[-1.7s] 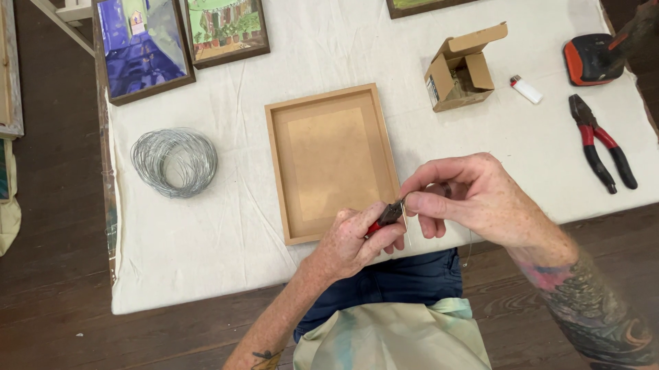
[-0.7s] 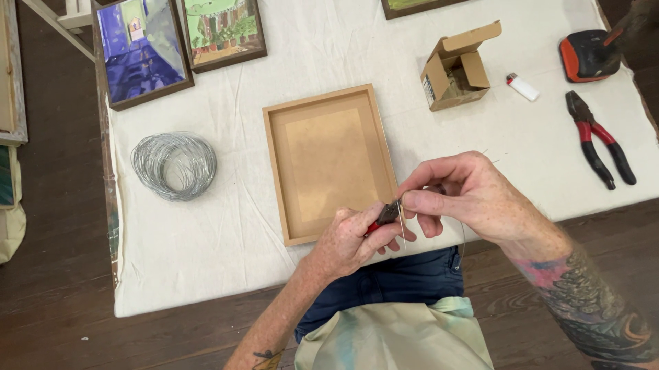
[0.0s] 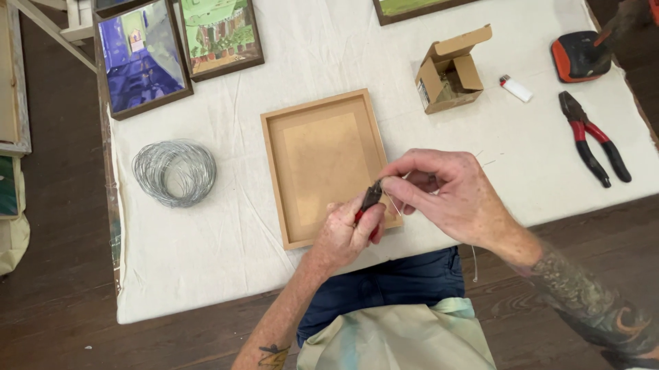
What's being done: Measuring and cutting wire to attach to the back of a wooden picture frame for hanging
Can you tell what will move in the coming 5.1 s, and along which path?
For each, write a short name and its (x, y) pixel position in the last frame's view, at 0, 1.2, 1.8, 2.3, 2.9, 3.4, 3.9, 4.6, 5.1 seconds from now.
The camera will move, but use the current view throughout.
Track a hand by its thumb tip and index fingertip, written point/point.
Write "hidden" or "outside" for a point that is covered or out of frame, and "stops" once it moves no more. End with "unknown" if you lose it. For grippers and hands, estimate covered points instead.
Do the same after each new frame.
small red-handled pliers: (368, 203) (348, 195) (358, 198) (372, 218) (390, 228) (384, 217) (382, 208) stops
length of thin silver wire: (453, 206) hidden (399, 168) (402, 195) (412, 209) (510, 235) (420, 190) (490, 230) (456, 195)
left hand: (378, 207)/(378, 223) (357, 197)/(356, 207) (368, 201)/(362, 212) (385, 221)/(367, 227) (406, 233)/(390, 249) (398, 217)/(392, 230) (394, 210)/(388, 217) (396, 211)/(395, 211) (396, 213)/(384, 216)
right hand: (383, 187)/(382, 185) (514, 143)/(489, 113) (390, 199)/(385, 180) (420, 194)/(402, 179) (401, 180)/(404, 188) (412, 209)/(402, 198) (412, 209)/(401, 184) (416, 194)/(406, 170) (415, 191)/(411, 179)

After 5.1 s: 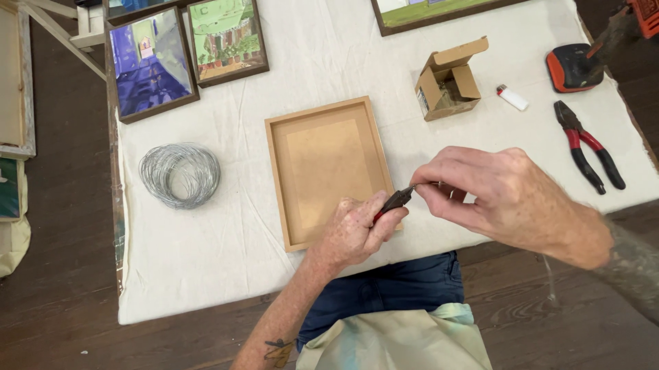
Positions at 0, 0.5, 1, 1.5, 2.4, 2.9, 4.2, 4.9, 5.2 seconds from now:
small red-handled pliers: (389, 207) (389, 207) (392, 206) (388, 200) (394, 198) (397, 200) (400, 202) (404, 209) (406, 205)
length of thin silver wire: (458, 195) (501, 223) (503, 219) (492, 223) (423, 189) (510, 225) (502, 230) (516, 227) (521, 229)
left hand: (399, 214)/(387, 217) (399, 214)/(391, 220) (403, 214)/(392, 215) (397, 207)/(398, 214) (398, 206)/(386, 212) (396, 206)/(397, 228) (397, 211)/(396, 231) (405, 218)/(407, 232) (405, 214)/(406, 233)
right hand: (419, 190)/(415, 178) (417, 208)/(412, 186) (421, 180)/(420, 195) (421, 184)/(418, 168) (424, 185)/(423, 204) (424, 188)/(423, 170) (430, 190)/(421, 203) (435, 183)/(432, 202) (438, 198)/(437, 171)

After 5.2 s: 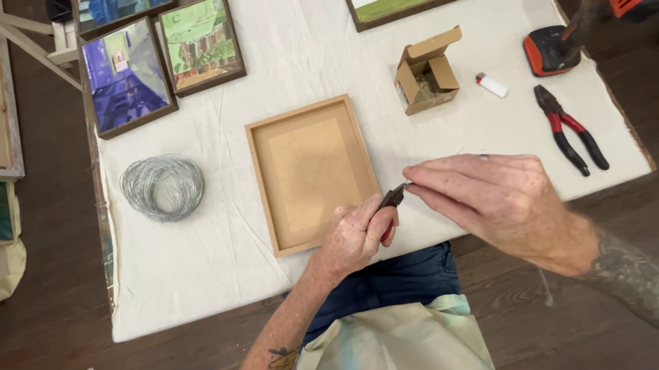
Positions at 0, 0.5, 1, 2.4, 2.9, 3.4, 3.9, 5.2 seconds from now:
small red-handled pliers: (388, 203) (386, 202) (383, 197) (388, 200) (392, 203) (402, 177) (413, 188) (411, 168)
length of thin silver wire: (499, 221) (493, 220) (483, 225) (500, 216) (520, 209) (457, 145) (470, 139) (362, 81)
left hand: (387, 212)/(390, 231) (383, 211)/(388, 228) (382, 207)/(385, 223) (387, 211)/(391, 223) (388, 200)/(408, 227) (375, 169)/(386, 180) (389, 173)/(393, 162) (394, 158)/(387, 145)
right hand: (414, 196)/(410, 169) (413, 190)/(407, 170) (412, 211)/(397, 188) (412, 194)/(409, 173) (407, 188)/(381, 174) (404, 185)/(401, 190) (402, 207)/(398, 203) (405, 172)/(403, 159)

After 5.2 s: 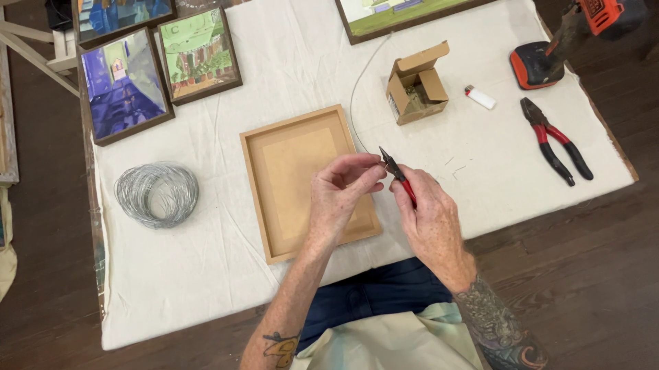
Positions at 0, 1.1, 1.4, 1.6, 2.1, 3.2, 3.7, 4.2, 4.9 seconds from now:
small red-handled pliers: (401, 178) (397, 184) (397, 183) (397, 190) (403, 195) (447, 173) (448, 187) (466, 194) (533, 149)
length of thin silver wire: (353, 95) (356, 82) (367, 109) (374, 118) (393, 133) (398, 110) (396, 196) (418, 204) (415, 143)
left hand: (384, 169)/(378, 156) (378, 173)/(377, 153) (383, 176)/(380, 152) (383, 185)/(378, 158) (384, 192)/(375, 153) (387, 175)/(394, 174) (386, 202)/(386, 195) (412, 207)/(410, 197) (410, 205)/(412, 197)
right hand: (394, 182)/(393, 169) (391, 189)/(388, 179) (389, 195)/(388, 187) (385, 197)/(382, 194) (382, 205)/(390, 214) (400, 185)/(403, 175) (400, 194)/(404, 186) (424, 203)/(427, 198) (517, 153)/(518, 147)

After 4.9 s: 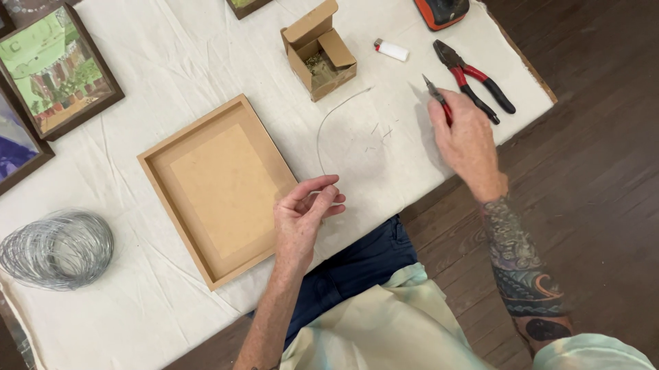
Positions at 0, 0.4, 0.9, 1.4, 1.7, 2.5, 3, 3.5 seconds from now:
small red-handled pliers: (441, 100) (421, 116) stops
large red and black pliers: (465, 76) (464, 74) (442, 114) (397, 128) (403, 135) (394, 155) (378, 154) (360, 138)
length of thin silver wire: (323, 120) (357, 119) (408, 103) (387, 137) (438, 172) (459, 173) (500, 187) (483, 162)
left hand: (335, 189)/(337, 179) (336, 191)/(336, 176) (343, 172)/(351, 159) (328, 184)/(327, 176) (320, 176)/(320, 170) (324, 172)/(323, 168) (344, 180)/(344, 179) (344, 187)/(344, 182)
right hand: (432, 103)/(434, 95) (452, 85)/(474, 67) (409, 145)/(417, 121) (352, 152)/(373, 133) (359, 157)/(378, 138) (380, 158)/(370, 135) (362, 141)/(353, 125) (351, 111)/(350, 103)

